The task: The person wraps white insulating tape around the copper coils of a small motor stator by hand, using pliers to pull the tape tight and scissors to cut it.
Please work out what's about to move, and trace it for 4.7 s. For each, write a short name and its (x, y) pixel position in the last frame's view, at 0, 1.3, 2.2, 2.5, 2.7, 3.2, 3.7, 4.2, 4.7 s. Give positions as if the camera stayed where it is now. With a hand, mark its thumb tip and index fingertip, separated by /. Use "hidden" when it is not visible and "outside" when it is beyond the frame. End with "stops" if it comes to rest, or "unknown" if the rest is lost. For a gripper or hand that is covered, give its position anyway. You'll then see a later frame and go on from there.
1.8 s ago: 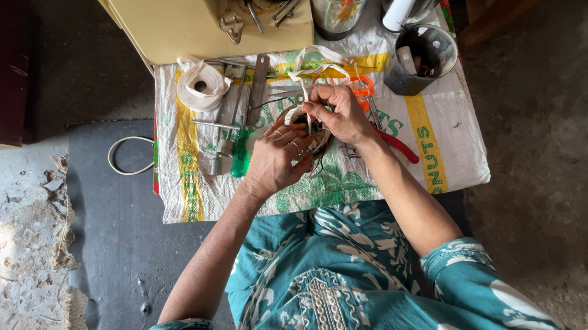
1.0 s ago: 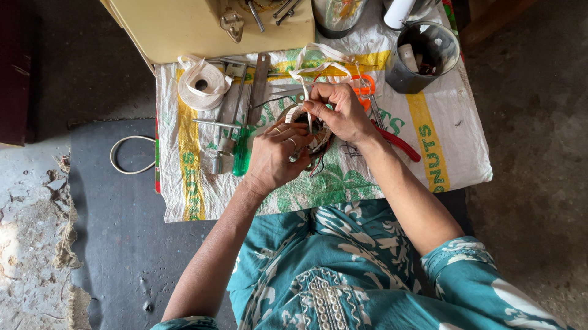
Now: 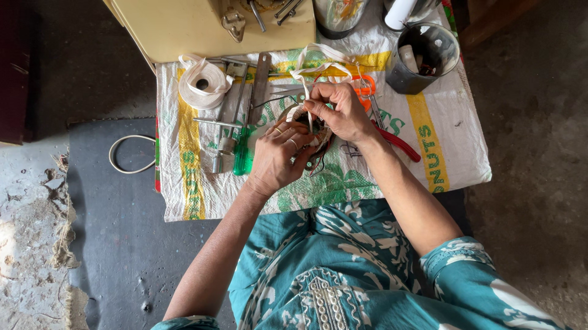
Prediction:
white insulating tape strip: (305, 89) (304, 89) (298, 92) (302, 65) (315, 61) (334, 79) (337, 84) (335, 91) (332, 94)
left hand: (312, 149)/(311, 140) (307, 127)/(302, 110) (300, 109)/(297, 108) (302, 51)/(301, 50) outside (301, 144)/(298, 131) (309, 146)/(308, 135) (303, 145)/(309, 136) (299, 144)/(305, 136)
right hand: (305, 104)/(316, 113) (302, 118)/(305, 115) (309, 137)/(313, 133) (306, 135)/(316, 137) (308, 136)/(317, 138) (317, 125)/(323, 133) (315, 126)/(316, 128) (315, 122)/(316, 125) (317, 138)/(312, 128)

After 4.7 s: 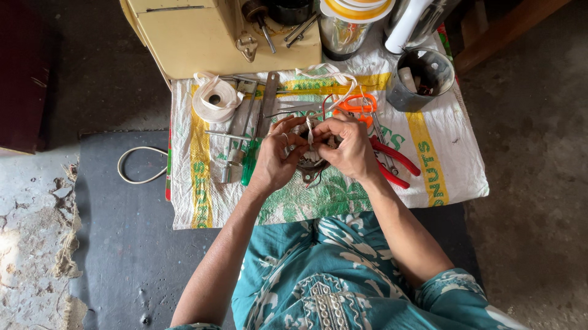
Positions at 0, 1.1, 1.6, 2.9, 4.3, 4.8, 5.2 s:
white insulating tape strip: (333, 106) (329, 110) (334, 106) (272, 81) (310, 60) (328, 67) (324, 67)
left hand: (301, 152)/(307, 145) (303, 153)/(305, 147) (307, 150)/(304, 129) outside unknown
right hand: (318, 147)/(313, 137) (314, 143)/(319, 143) (313, 135)/(313, 139) (312, 138)/(312, 149) (310, 142)/(313, 151) (314, 141)/(312, 144) (314, 139)/(308, 141)

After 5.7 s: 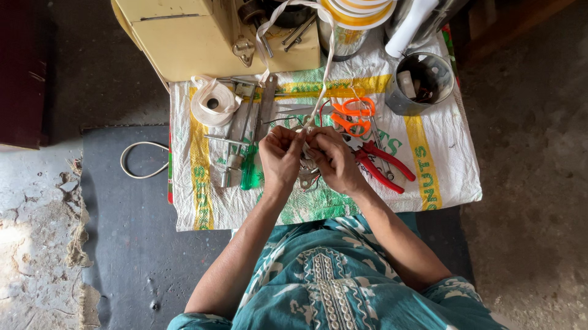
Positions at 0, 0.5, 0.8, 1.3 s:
white insulating tape strip: (326, 73) (321, 67) (304, 62) (334, 71)
left hand: (303, 132)/(300, 140) (311, 126)/(302, 108) (311, 79)/(303, 64) (310, 137)/(300, 135)

